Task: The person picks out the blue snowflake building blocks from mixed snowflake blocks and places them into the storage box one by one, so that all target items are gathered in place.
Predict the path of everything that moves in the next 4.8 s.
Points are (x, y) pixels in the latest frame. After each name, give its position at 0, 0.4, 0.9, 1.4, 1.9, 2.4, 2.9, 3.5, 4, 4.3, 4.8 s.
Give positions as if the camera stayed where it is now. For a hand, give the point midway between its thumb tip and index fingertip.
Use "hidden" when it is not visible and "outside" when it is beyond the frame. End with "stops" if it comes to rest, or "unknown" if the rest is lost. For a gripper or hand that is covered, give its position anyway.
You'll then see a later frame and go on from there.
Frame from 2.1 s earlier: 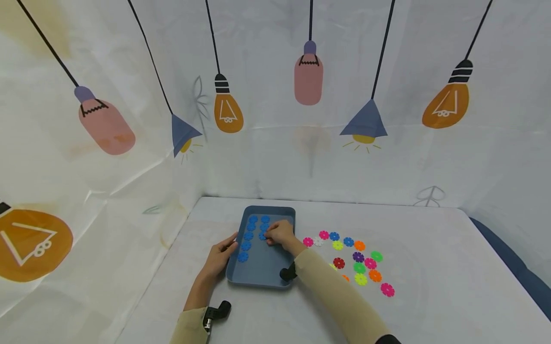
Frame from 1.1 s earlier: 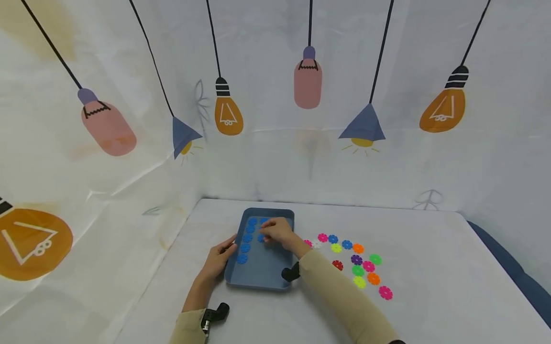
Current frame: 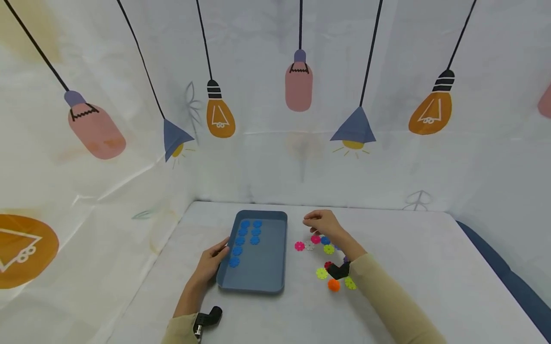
blue snowflake block: (339, 245) (339, 245) (339, 245) (339, 245) (339, 244) (333, 244) (317, 243) (303, 241) (286, 240) (277, 241) (265, 241)
right hand: (305, 223) (324, 227) (339, 237) (343, 245) (341, 249) (335, 241) (320, 240) (304, 240) (286, 237) (277, 238) (266, 238)

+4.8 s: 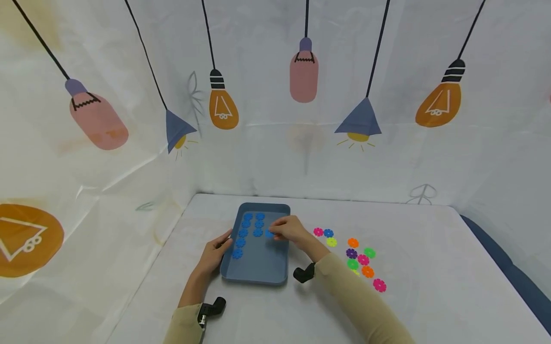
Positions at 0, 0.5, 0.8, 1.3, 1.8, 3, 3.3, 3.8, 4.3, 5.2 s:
blue snowflake block: (269, 234) (261, 235) (259, 236) (256, 240) stops
right hand: (269, 231) (261, 232) (259, 234) (256, 238) (256, 241) (258, 243) (257, 243) (257, 234) (269, 225) (316, 222)

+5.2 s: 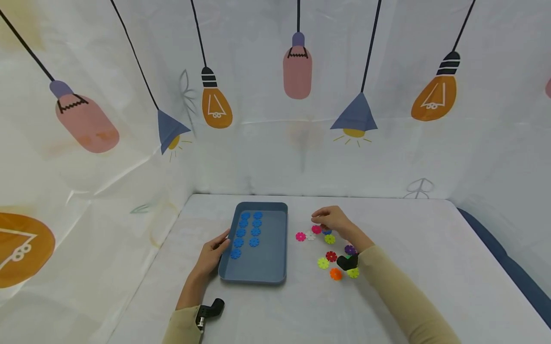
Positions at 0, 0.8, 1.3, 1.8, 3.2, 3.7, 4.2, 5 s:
blue snowflake block: (327, 231) (327, 231) (326, 230) (326, 230) (281, 238) (265, 240) (258, 241) (253, 250)
right hand: (314, 220) (330, 227) (329, 231) (328, 233) (281, 234) (266, 237) (258, 239) (253, 248)

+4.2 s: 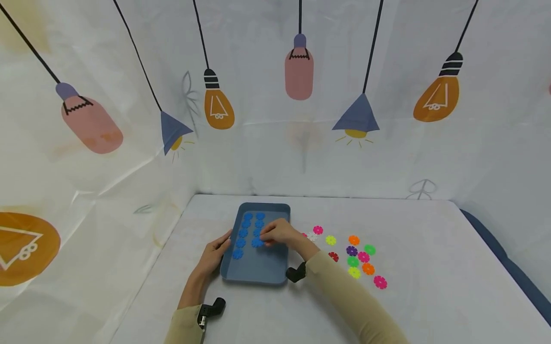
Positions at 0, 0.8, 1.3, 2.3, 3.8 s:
blue snowflake block: (260, 242) (255, 250) (253, 254) stops
right hand: (259, 240) (255, 248) (254, 252) stops

